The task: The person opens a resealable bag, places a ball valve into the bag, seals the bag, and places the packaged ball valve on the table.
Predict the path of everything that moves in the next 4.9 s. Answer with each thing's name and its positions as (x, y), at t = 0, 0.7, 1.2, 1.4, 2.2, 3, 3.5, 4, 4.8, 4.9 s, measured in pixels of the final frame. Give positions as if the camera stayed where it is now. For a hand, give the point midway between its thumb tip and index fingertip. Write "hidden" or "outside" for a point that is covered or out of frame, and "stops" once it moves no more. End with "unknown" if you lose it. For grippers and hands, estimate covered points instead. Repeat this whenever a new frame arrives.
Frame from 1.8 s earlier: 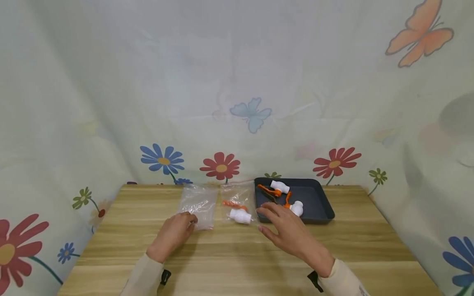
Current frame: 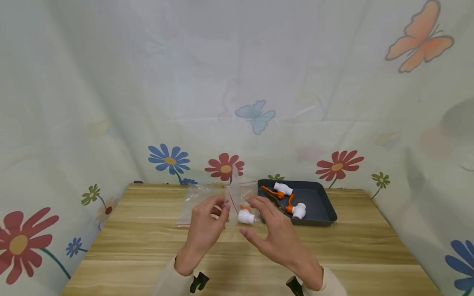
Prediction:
clear resealable plastic bag: (233, 193) (246, 193) (238, 203) (245, 205) (247, 216) (235, 232) (233, 231) stops
left hand: (234, 204) (246, 209) (245, 214) (238, 213) (239, 216) (233, 215) stops
right hand: (247, 212) (254, 213) (263, 212) (272, 210) (269, 213) (271, 212) (284, 195) (285, 189) (290, 192) (289, 193)

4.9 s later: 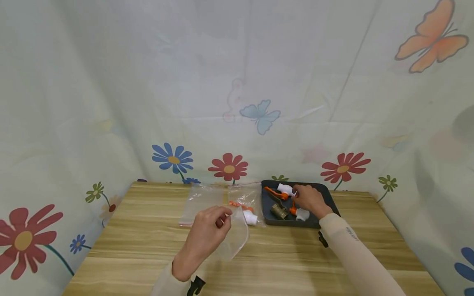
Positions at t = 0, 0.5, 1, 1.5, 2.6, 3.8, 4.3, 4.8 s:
white ball valve with orange handle: (300, 213) (300, 213) (302, 213) (307, 212) (298, 202) (289, 196) (286, 197) (269, 204)
right hand: (293, 194) (291, 199) (294, 196) (297, 191) (301, 191) (293, 188) (288, 194) (274, 205)

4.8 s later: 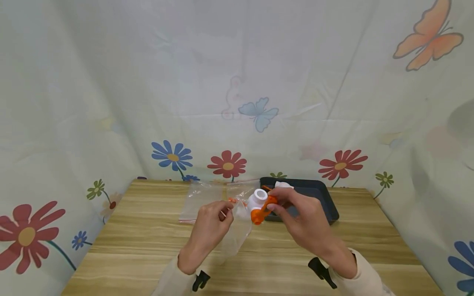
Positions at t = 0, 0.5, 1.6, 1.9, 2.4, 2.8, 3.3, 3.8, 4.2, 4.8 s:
clear resealable plastic bag: (236, 230) (236, 231) (240, 234) (241, 234) (242, 236) (241, 235) (240, 233) (236, 228) (240, 222) (238, 224)
white ball valve with orange handle: (259, 206) (251, 212) (245, 222) (245, 225) (244, 231) (243, 237) (240, 238) (230, 239) (234, 230) (234, 233)
left hand: (237, 208) (238, 208) (242, 210) (244, 211) (246, 210) (246, 209) (242, 204) (234, 199) stops
right hand: (272, 202) (261, 207) (249, 218) (249, 222) (249, 224) (248, 224) (248, 219) (259, 215) (256, 223) (256, 213)

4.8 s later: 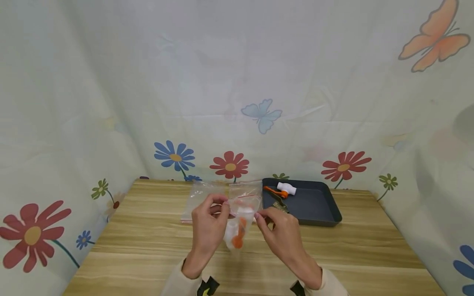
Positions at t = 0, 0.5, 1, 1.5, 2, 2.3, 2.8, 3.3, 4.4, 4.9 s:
clear resealable plastic bag: (240, 226) (240, 231) (246, 227) (251, 228) (250, 231) stops
white ball valve with orange handle: (236, 234) (237, 239) (252, 241) (258, 242) (257, 244) stops
left hand: (232, 200) (235, 202) (230, 200) (238, 204) (253, 206) (258, 209) (257, 212) (255, 211) (254, 212) (251, 215)
right hand: (258, 215) (256, 215) (262, 209) (267, 209) (265, 209) stops

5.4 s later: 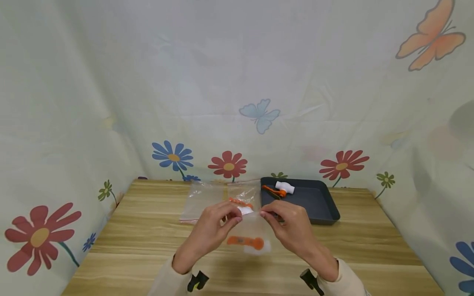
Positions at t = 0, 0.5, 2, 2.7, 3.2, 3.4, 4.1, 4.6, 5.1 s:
clear resealable plastic bag: (249, 234) (250, 235) (255, 232) (256, 231) (254, 232) (255, 232) (257, 236) (255, 249) (251, 250)
white ball valve with orange handle: (254, 245) (255, 248) (260, 244) (263, 241) (261, 246) (263, 245) (258, 247) (251, 261) (249, 264)
left hand: (246, 217) (243, 217) (236, 223) (234, 222) (236, 221) (241, 220) (235, 222) (234, 228) (231, 226)
right hand: (263, 211) (265, 211) (273, 209) (276, 207) (274, 209) (273, 209) (283, 213) (283, 227) (276, 222)

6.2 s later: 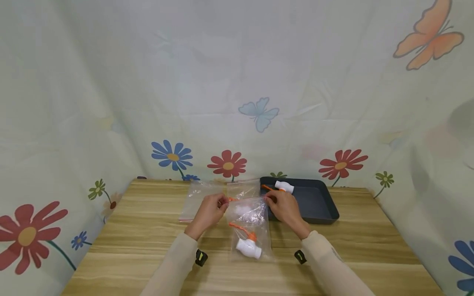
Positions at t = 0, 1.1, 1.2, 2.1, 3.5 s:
left hand: (232, 203) (226, 201) (225, 201) (212, 212) (207, 208)
right hand: (267, 196) (269, 195) (269, 196) (260, 218) (258, 222)

